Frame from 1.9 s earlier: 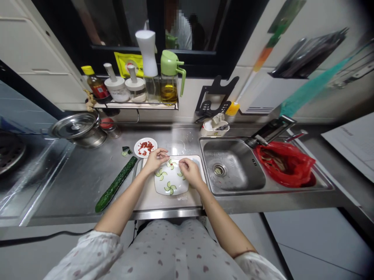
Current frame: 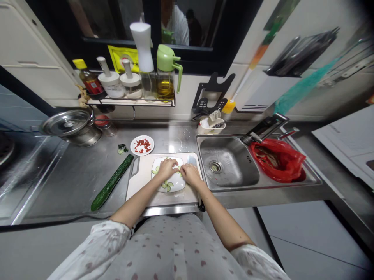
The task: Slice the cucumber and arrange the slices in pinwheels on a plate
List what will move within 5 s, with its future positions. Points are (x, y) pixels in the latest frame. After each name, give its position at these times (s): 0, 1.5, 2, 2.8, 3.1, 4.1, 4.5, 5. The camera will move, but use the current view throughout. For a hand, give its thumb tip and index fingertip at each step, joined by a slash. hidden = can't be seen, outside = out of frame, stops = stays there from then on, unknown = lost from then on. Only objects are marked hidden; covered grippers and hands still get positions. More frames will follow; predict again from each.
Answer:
left hand: (177, 169)/(177, 166) (177, 166)/(177, 164) (169, 159)/(169, 157) (138, 147)/(138, 147) (139, 147)/(140, 147) (155, 156)/(155, 156) (166, 172)/(166, 173) (167, 181)/(167, 182)
right hand: (181, 169)/(181, 171) (185, 167)/(185, 168) (180, 172)/(180, 175) (182, 175)/(181, 176) (183, 175)/(182, 176) (179, 174)/(178, 176) (176, 177)/(176, 179) (172, 182)/(172, 184)

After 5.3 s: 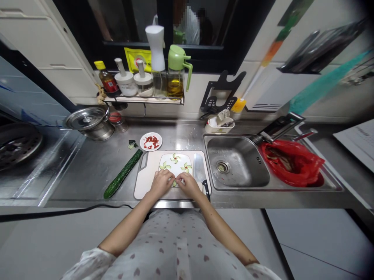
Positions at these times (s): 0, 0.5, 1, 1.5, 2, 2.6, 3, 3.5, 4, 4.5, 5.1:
left hand: (174, 178)/(174, 179) (172, 179)/(173, 180) (172, 180)/(171, 181) (172, 179)/(172, 180) (171, 177)/(171, 178) (173, 177)/(172, 178) (169, 171)/(169, 171) (143, 146)/(144, 145) (147, 146)/(148, 146) (148, 146)/(148, 147) (159, 152)/(159, 152)
right hand: (177, 180)/(177, 182) (177, 179)/(176, 181) (175, 179)/(175, 181) (175, 179)/(175, 181) (175, 178)/(176, 180) (176, 177)/(177, 179) (178, 175)/(177, 177) (184, 174)/(182, 176) (186, 175)/(184, 176) (187, 176)/(185, 177) (184, 173)/(182, 174)

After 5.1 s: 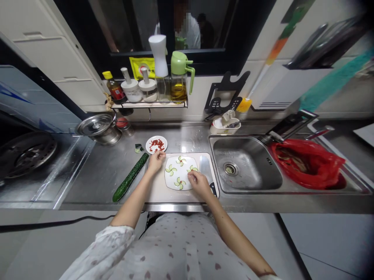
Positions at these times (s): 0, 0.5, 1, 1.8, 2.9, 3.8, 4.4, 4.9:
left hand: (164, 155)/(165, 155) (178, 178)/(179, 174) (175, 175)/(176, 171) (167, 167)/(166, 165) (167, 167)/(166, 165) (168, 169)/(169, 168) (162, 174)/(161, 171) (166, 180)/(165, 176)
right hand: (190, 175)/(188, 177) (179, 179)/(177, 179) (178, 176)/(178, 178) (173, 168)/(173, 170) (178, 169)/(176, 169) (174, 170)/(173, 172) (200, 180)/(199, 177) (197, 183)/(197, 179)

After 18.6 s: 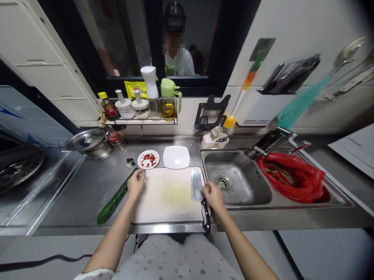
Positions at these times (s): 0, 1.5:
long green cucumber: (117, 198) (136, 191)
left hand: (144, 174)/(143, 170) (139, 194)/(141, 183)
right hand: (204, 186)/(204, 184) (200, 200)/(204, 193)

